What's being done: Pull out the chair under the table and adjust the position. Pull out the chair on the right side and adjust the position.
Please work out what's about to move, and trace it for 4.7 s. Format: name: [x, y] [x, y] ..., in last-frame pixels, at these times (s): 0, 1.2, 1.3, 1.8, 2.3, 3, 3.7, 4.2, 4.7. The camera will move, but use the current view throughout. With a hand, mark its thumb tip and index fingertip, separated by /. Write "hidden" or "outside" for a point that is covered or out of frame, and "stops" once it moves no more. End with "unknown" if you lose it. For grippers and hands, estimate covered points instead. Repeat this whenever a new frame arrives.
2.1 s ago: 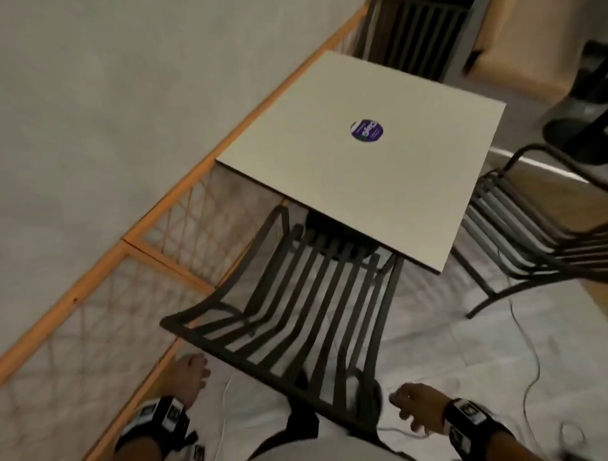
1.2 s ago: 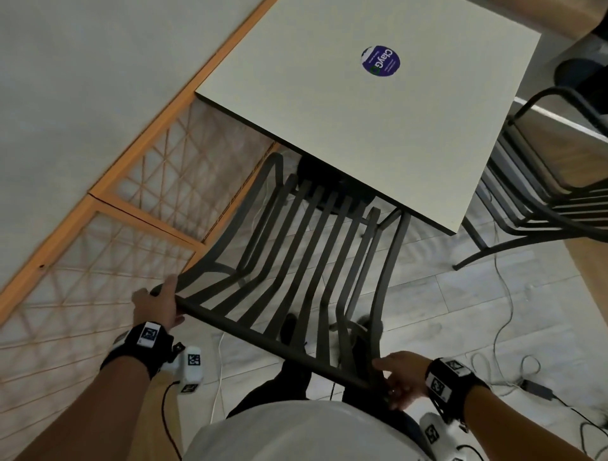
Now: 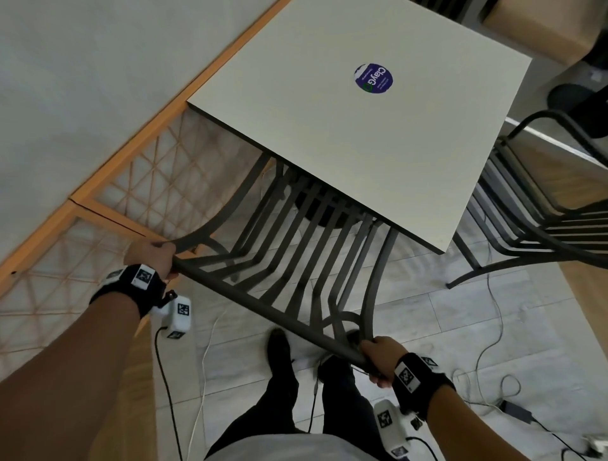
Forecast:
dark slatted metal armchair: [285, 257] [284, 244] [287, 241] [289, 251] stops
left hand: [173, 247]/[170, 250] [192, 206]/[169, 208] [190, 207]/[179, 216] [200, 322]/[196, 327] [277, 288]/[277, 282] [489, 291]/[479, 289] outside/[588, 210] outside outside
right hand: [363, 349]/[363, 360] [356, 293]/[361, 315] [369, 286]/[376, 310] [374, 300]/[384, 305] [395, 311]/[400, 314] [581, 325]/[572, 324] outside outside outside

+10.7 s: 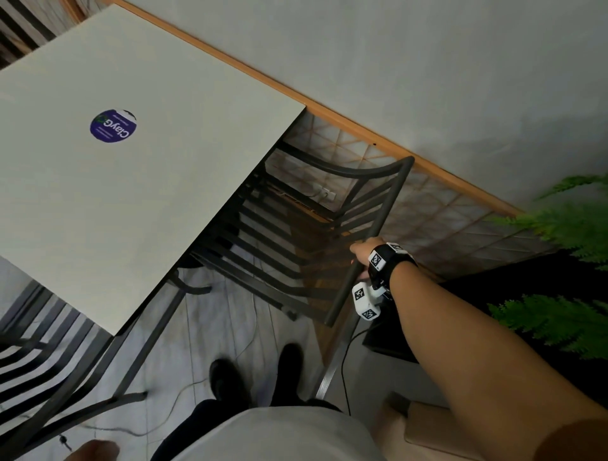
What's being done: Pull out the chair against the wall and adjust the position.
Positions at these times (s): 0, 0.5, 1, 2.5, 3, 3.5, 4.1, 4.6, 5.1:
dark slatted metal armchair: hidden hidden [288, 235] [294, 243] [285, 253] [283, 255] [286, 252] [283, 267] [283, 267]

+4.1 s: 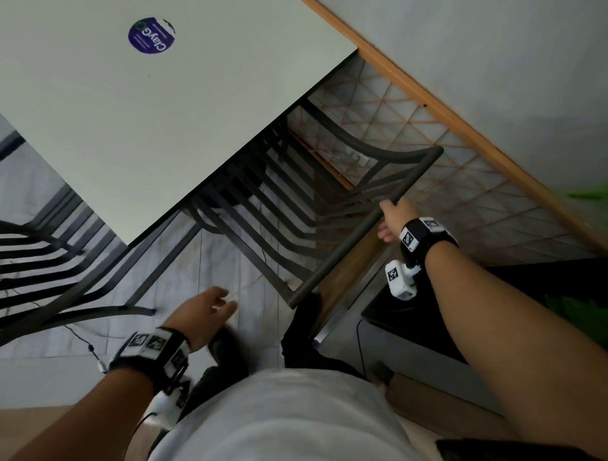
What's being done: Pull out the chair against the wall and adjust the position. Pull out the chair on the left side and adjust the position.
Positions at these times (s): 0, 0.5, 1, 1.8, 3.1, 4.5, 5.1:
dark slatted metal armchair: [62, 266] [62, 266] [62, 266] [62, 266] [69, 237] [73, 227] [83, 221]
dark slatted metal armchair: [304, 204] [294, 218] stops
left hand: [238, 303]/[229, 294] outside unknown
right hand: [382, 201]/[384, 211] [321, 348]/[316, 354] unknown

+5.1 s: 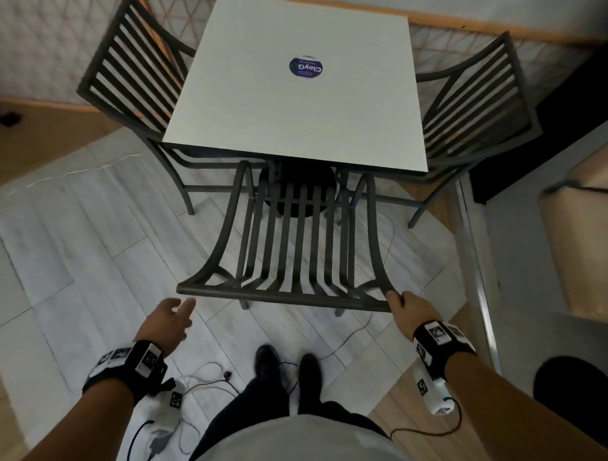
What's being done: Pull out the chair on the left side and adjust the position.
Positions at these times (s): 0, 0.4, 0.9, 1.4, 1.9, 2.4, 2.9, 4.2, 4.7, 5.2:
dark slatted metal armchair: [152, 95] [152, 95] [152, 95] [152, 95] [152, 95] [152, 95] [152, 95] [169, 79] [168, 72] [170, 77]
dark slatted metal armchair: [295, 247] [291, 248] [283, 229] stops
left hand: [195, 298]/[186, 308] [175, 380]/[175, 387] [81, 389]/[77, 398] [4, 335]/outside [2, 187]/[6, 194] outside/[3, 116] [21, 79]/[26, 88] [128, 13]/outside outside [131, 4]/outside
right hand: [390, 290]/[399, 310] [365, 302]/[369, 305] [272, 281]/[281, 280] [154, 213]/[167, 222] [101, 126]/[118, 135] [98, 81]/[113, 92] [99, 91]/[101, 101] [100, 91]/[101, 99] [91, 79]/[97, 92] [100, 85]/[101, 94]

